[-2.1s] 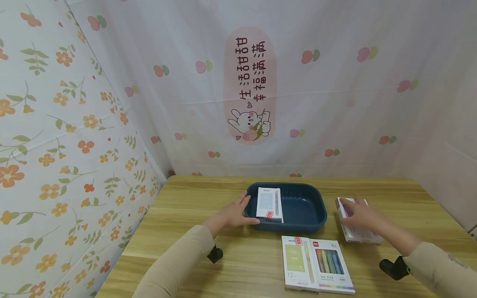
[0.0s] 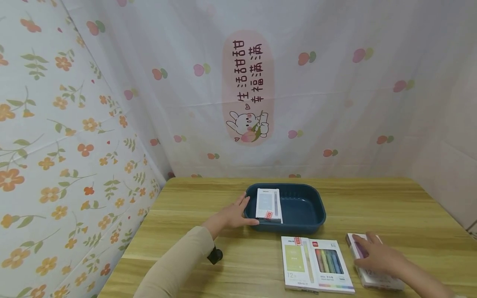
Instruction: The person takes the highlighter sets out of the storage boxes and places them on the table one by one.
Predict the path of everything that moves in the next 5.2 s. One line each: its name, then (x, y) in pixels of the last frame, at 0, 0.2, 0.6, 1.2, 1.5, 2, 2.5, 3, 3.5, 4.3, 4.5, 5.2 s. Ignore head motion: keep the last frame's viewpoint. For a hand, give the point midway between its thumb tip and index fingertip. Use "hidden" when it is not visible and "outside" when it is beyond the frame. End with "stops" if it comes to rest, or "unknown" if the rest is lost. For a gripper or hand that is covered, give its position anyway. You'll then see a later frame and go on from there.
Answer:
purple highlighter set box: (375, 260) (374, 263) (371, 265) (366, 265) stops
right hand: (356, 252) (356, 253) (353, 254) (348, 255) (347, 255) (347, 255) (345, 238) (320, 206) (309, 206) stops

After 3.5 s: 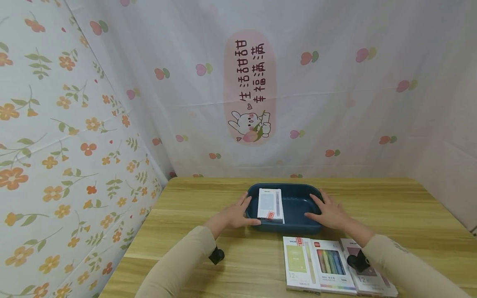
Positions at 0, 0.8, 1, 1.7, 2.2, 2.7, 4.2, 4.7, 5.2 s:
left hand: (259, 210) (260, 206) (263, 202) (283, 202) (286, 203) (286, 203) (285, 199) (285, 198) (280, 197)

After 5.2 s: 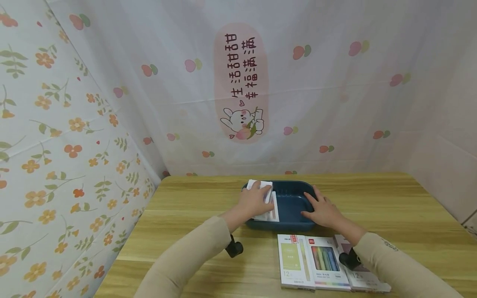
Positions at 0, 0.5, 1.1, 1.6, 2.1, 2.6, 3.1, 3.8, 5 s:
light blue highlighter set box: (259, 200) (249, 205) (231, 214) (218, 224) (220, 238) (225, 245) (227, 246) (236, 250) (258, 257)
left hand: (274, 195) (265, 201) (247, 210) (234, 220) (235, 234) (239, 241) (244, 242) (253, 250) (275, 262)

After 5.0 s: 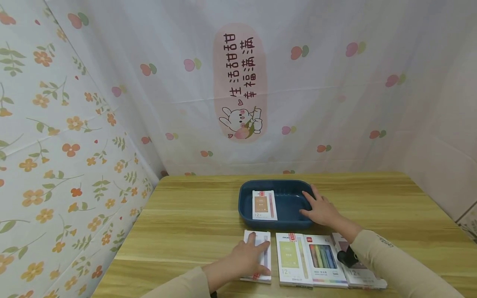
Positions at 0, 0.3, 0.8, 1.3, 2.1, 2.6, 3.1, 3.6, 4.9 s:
left hand: (274, 260) (277, 261) (280, 261) (281, 261) (282, 248) (280, 211) (274, 196) (275, 197) (278, 203)

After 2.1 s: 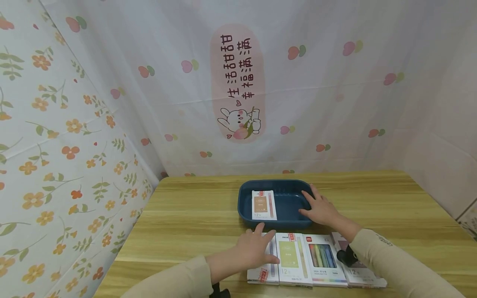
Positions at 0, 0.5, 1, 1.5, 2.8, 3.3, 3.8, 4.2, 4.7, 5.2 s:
left hand: (281, 248) (279, 210) (273, 196) (274, 197) (277, 202) (277, 202) (277, 203) (278, 203) (277, 202) (276, 196)

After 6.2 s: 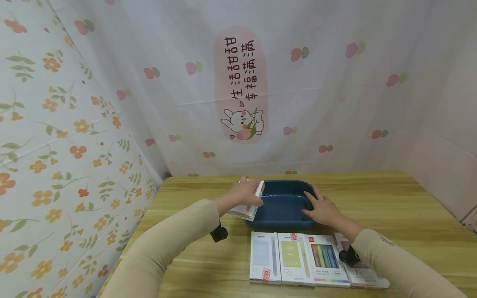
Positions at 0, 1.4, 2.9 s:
orange highlighter set box: (247, 199) (212, 233) hidden
left hand: (264, 191) (227, 224) unknown

